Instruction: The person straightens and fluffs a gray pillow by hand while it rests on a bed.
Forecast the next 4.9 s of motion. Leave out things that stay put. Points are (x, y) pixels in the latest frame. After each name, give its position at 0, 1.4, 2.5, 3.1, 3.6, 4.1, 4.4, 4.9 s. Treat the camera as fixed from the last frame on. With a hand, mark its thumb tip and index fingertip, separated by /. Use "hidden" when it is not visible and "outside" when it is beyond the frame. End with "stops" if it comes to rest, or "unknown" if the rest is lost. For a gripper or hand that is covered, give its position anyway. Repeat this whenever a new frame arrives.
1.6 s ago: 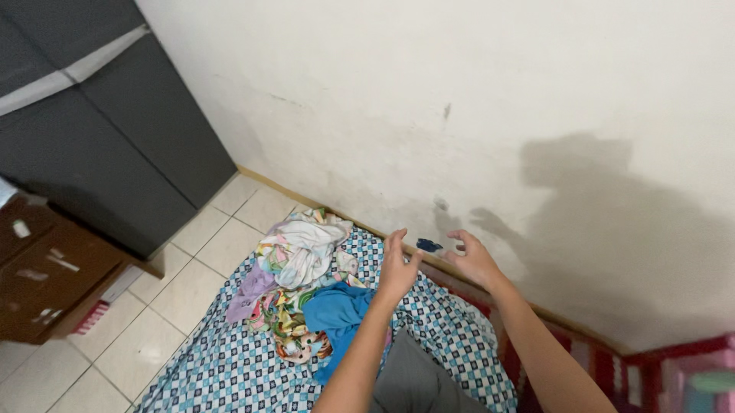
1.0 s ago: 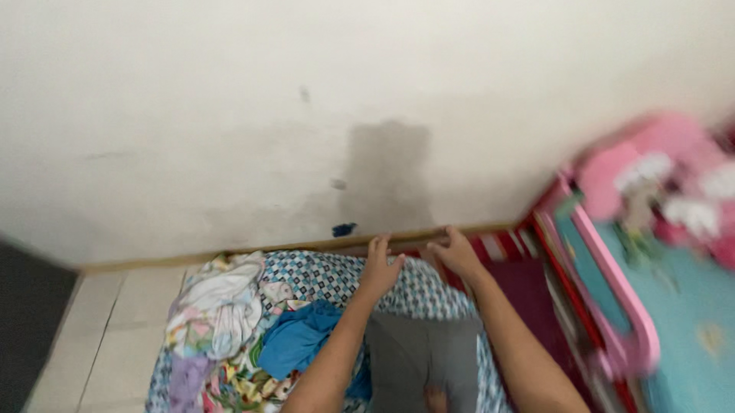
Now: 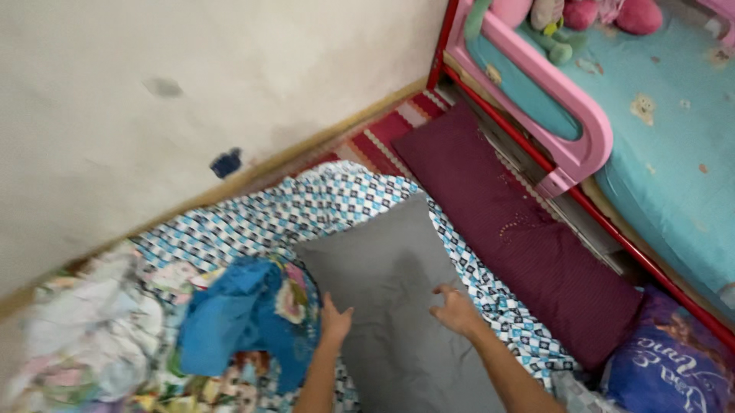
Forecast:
gray pillow: (393, 307) (417, 289) (514, 303) (554, 325) (476, 257) (499, 297) (600, 319) outside
left hand: (352, 307)/(325, 290) (410, 331)/(388, 312) (403, 219)/(388, 206) (392, 220)/(372, 189) (334, 238)/(357, 211) (293, 248)/(331, 223) (432, 183)/(453, 186) outside
right hand: (435, 311)/(439, 292) (481, 250)/(479, 250) (413, 160)/(418, 72) (434, 244)/(428, 147) (559, 53)/(533, 61) (632, 125)/(564, 128) outside/(709, 209) outside

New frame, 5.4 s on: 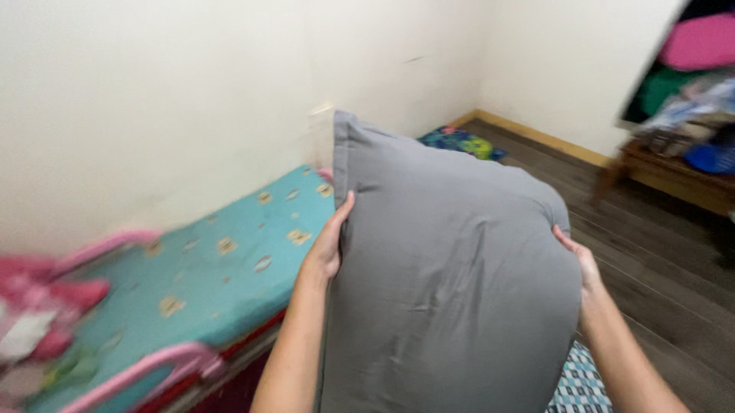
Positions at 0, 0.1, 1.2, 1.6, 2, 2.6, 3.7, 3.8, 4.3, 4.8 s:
gray pillow: (450, 281) (461, 280) (501, 306) (501, 325) (514, 333) (501, 322) (484, 309) (485, 311) (475, 297) (507, 315)
left hand: (351, 196)/(372, 205) (387, 212)/(381, 227) (475, 220)/(478, 227) (472, 225)/(477, 231) (491, 239)/(492, 244) (477, 239)/(482, 248) (446, 231)/(452, 243) (445, 229)/(451, 241) (547, 283)/(548, 250) (441, 254)/(428, 252)
right hand: (552, 228)/(538, 235) (564, 240)/(555, 259) (482, 218)/(485, 201) (584, 242)/(592, 251) (491, 226)/(491, 208) (522, 242)/(533, 234) (602, 335)/(605, 345) (597, 325)/(588, 336) (546, 303)/(534, 298) (577, 318)/(556, 314)

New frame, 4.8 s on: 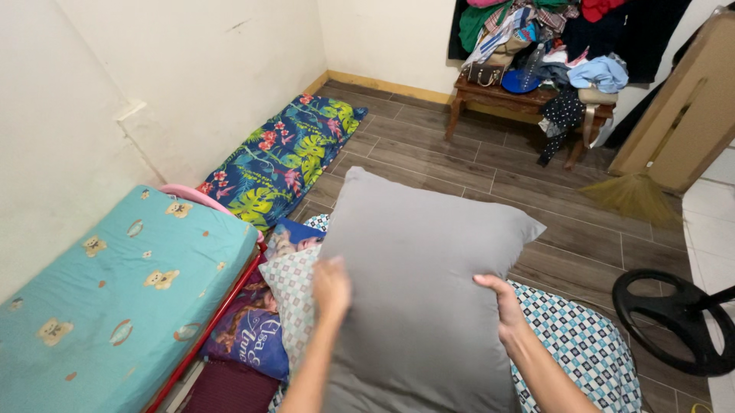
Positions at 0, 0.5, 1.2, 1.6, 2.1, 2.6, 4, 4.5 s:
gray pillow: (418, 298) (434, 293) (419, 281) (402, 278) (409, 274) (401, 271) (402, 300) (399, 285)
left hand: (336, 256)/(323, 256) (361, 248)/(336, 244) (371, 231)/(387, 243) (350, 232)/(369, 244) (358, 224)/(375, 228) (314, 202)/(307, 216) (345, 220)/(361, 252) (312, 210)/(335, 210)
right hand: (478, 278)/(459, 279) (504, 281)/(485, 281) (393, 251)/(391, 221) (476, 247)/(461, 250) (438, 270)/(441, 235) (484, 252)/(465, 259) (378, 268)/(375, 232) (463, 263)/(451, 263)

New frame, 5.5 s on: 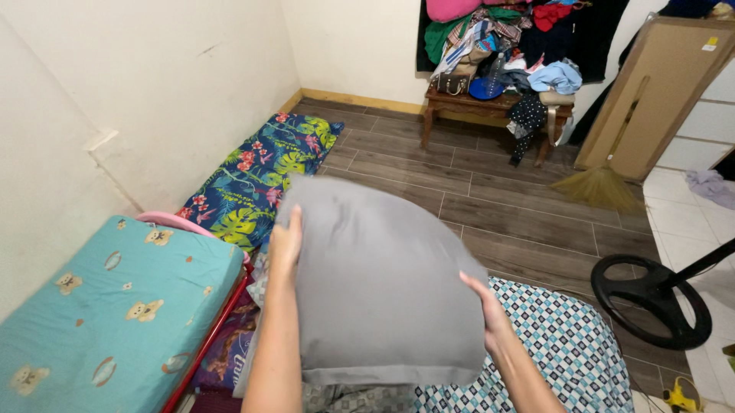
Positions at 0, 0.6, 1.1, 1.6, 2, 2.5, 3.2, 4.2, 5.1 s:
gray pillow: (385, 285) (421, 288) (426, 287) (423, 308) (427, 285) (364, 301) (368, 306) (431, 262) (443, 292)
left hand: (299, 207)/(288, 224) (429, 314)/(410, 266) (412, 271)/(411, 244) (352, 297)/(361, 307) (336, 247)/(350, 255) (325, 237)/(325, 244) (340, 231)/(331, 240) (434, 237)/(419, 202) (463, 274)/(429, 231)
right hand: (463, 275)/(451, 281) (463, 235)/(460, 238) (474, 228)/(465, 229) (482, 248)/(467, 243) (496, 233)/(505, 244) (404, 287)/(399, 260) (397, 255)/(384, 253) (450, 244)/(447, 220) (460, 244)/(456, 229)

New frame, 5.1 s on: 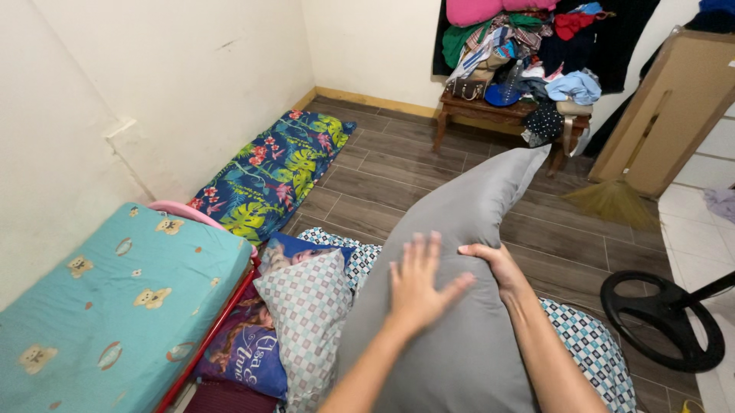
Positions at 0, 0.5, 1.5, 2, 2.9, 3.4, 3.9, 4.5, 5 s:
gray pillow: (446, 298) (433, 304) (452, 291) (442, 288) (427, 285) (428, 275) (450, 306) (447, 311) (427, 304)
left hand: (467, 281)/(435, 237) (481, 302)/(468, 254) (439, 229)/(426, 214) (472, 222)/(468, 197) (349, 224)/(353, 237) (376, 237)/(386, 242) (412, 277)/(404, 275) (383, 273)/(373, 279) (440, 272)/(434, 236)
right hand: (466, 251)/(463, 236) (468, 250)/(463, 243) (491, 278)/(481, 254) (468, 292)/(463, 258) (496, 259)/(525, 247) (439, 191)/(441, 168) (393, 204)/(387, 183) (555, 258)/(543, 272) (465, 290)/(457, 261)

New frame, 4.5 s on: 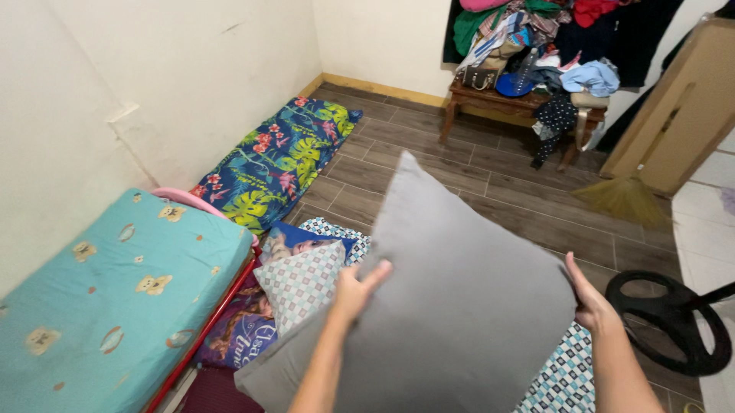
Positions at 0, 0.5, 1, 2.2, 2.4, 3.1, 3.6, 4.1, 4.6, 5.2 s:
gray pillow: (450, 307) (431, 301) (492, 288) (450, 288) (456, 290) (420, 276) (395, 288) (434, 282) (428, 291) (400, 294)
left hand: (387, 267)/(376, 273) (445, 269)/(440, 231) (501, 326)/(463, 256) (388, 242)/(411, 245) (386, 240)/(412, 244) (320, 224)/(330, 229) (466, 233)/(462, 197) (340, 231)/(333, 234) (345, 216)/(348, 226) (337, 240)/(340, 252)
right hand: (564, 257)/(551, 271) (470, 289)/(463, 257) (523, 219)/(543, 204) (488, 196)/(500, 179) (407, 229)/(404, 194) (520, 226)/(506, 230) (478, 244)/(463, 244) (518, 236)/(504, 235) (522, 197)/(542, 205) (455, 232)/(461, 205)

